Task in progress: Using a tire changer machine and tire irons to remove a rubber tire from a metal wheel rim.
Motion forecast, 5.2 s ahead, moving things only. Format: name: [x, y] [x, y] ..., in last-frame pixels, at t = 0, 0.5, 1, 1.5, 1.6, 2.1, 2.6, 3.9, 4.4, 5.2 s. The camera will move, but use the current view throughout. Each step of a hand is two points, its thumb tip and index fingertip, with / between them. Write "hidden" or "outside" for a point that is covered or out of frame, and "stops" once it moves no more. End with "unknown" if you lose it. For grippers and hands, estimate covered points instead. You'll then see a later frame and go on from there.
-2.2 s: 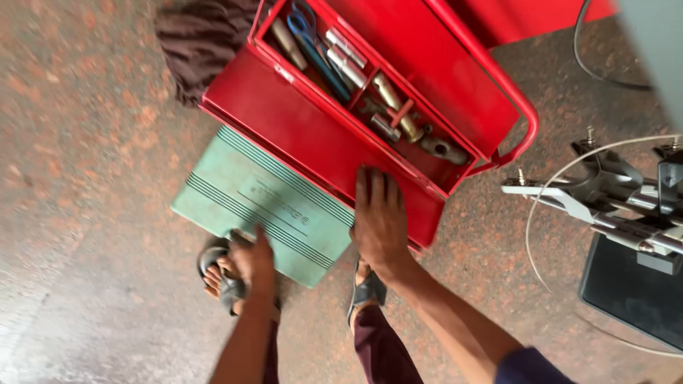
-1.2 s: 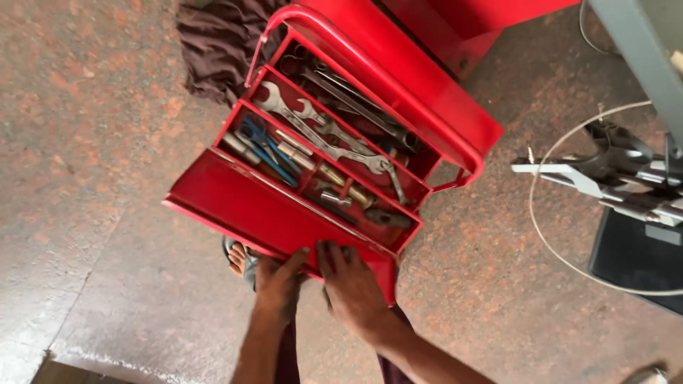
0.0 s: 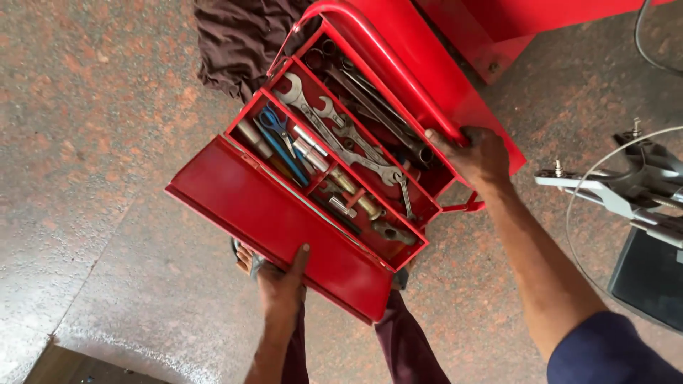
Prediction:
red cantilever toolbox: [344, 149] [347, 154] [364, 132] [364, 141] [364, 142] [359, 156] [355, 160] [367, 164] [374, 171] [365, 163]
left hand: [305, 247]/[302, 244] [312, 245]/[300, 237] [291, 209]/[240, 205] [327, 29]/outside [325, 33]/[332, 5] [322, 42]/[338, 5] [381, 104]/[401, 32] [406, 148]/[410, 106] [392, 167]/[376, 132] [368, 186]/[364, 148]
right hand: [429, 137]/[451, 143] [426, 133]/[453, 136] [435, 125]/[457, 139] [414, 147]/[447, 135] [420, 156]/[452, 142] [438, 183]/[467, 144] [462, 187]/[491, 137] [464, 205]/[474, 203] [450, 227]/[467, 213] [498, 144]/[535, 110]

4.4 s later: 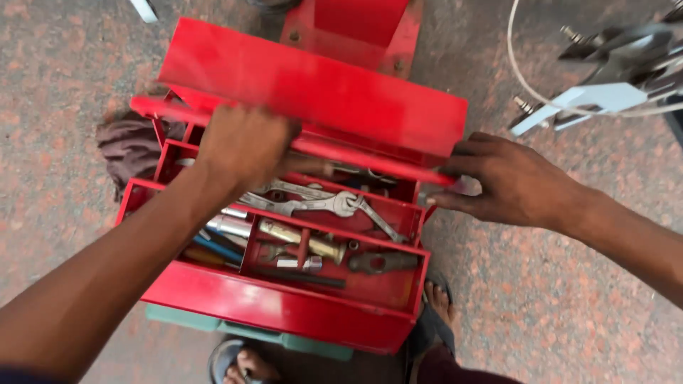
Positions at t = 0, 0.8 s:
left hand: [316, 175]/[277, 151] [299, 212]/[278, 177]
right hand: [435, 204]/[445, 177] [418, 87]/[427, 35]

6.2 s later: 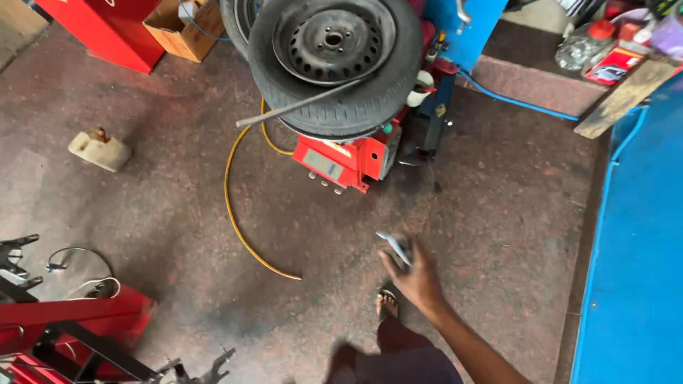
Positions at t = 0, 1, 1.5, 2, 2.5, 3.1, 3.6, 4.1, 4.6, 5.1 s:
long steel tire iron: [301, 105] [377, 8] [401, 53] [418, 84] outside outside outside outside outside outside
short curved tire iron: [397, 249] outside [405, 49] [413, 88] outside outside [235, 30] [268, 41] [303, 42] [274, 85]
right hand: [383, 257]/[397, 240] outside/[405, 6] unknown

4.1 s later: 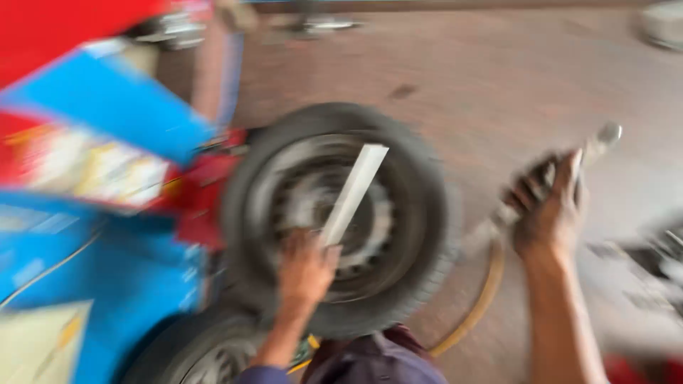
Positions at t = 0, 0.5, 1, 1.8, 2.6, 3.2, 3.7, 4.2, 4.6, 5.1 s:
long steel tire iron: [335, 229] [330, 238] [361, 204] [485, 35] [451, 124] [469, 152] [459, 148] [450, 145] [493, 117] [514, 100]
short curved tire iron: [544, 187] [410, 214] [474, 232] [491, 238] [352, 222] [221, 289] [246, 253] [256, 231] hidden hidden
left hand: [336, 245]/[315, 232] [354, 263]/[337, 221] [362, 178]/[388, 187] [502, 37]/[486, 46] [328, 212]/[324, 200] [217, 299]/[233, 302] [253, 269]/[246, 260] [243, 250]/[241, 251] [411, 225]/[397, 204] [468, 146]/[436, 134]
right hand: [564, 156]/[544, 167] [390, 205]/[396, 195] [460, 219]/[451, 218] [457, 217]/[450, 214] [366, 232]/[369, 216] [455, 154]/[481, 147] unknown

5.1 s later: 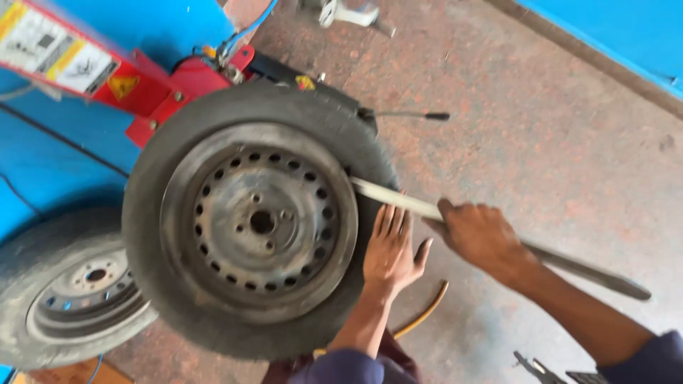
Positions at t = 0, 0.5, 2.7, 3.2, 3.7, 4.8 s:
long steel tire iron: [499, 239] [373, 249] [269, 280] [269, 280] [269, 280] [605, 152]
red swing arm with mounting head: [347, 13] [347, 13] [193, 75] [27, 3] [143, 34] [143, 34]
left hand: [429, 242]/[406, 206] [423, 254]/[409, 213] unknown
right hand: [434, 221]/[454, 212] [362, 258]/[343, 222] outside unknown

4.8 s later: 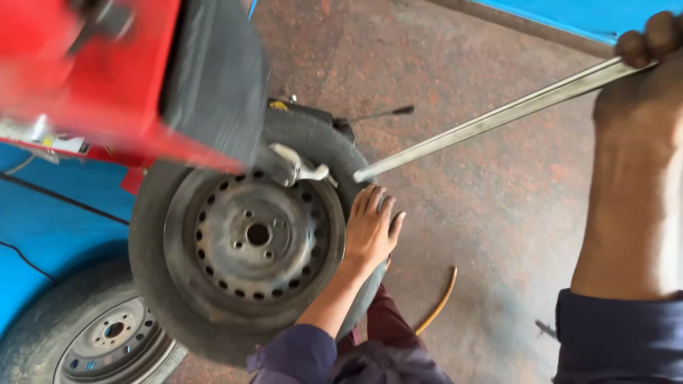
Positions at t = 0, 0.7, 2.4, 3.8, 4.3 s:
long steel tire iron: [523, 107] [466, 22] [108, 309] [177, 297] [175, 296]
left hand: [402, 209]/[392, 194] [402, 187]/[398, 175] [169, 173]/[176, 151] [205, 341]/[199, 295] [182, 325]/[188, 284]
right hand: outside [542, 10]/[515, 53] [220, 347]/[210, 332] [310, 232]/[353, 205] [308, 258]/[357, 242]

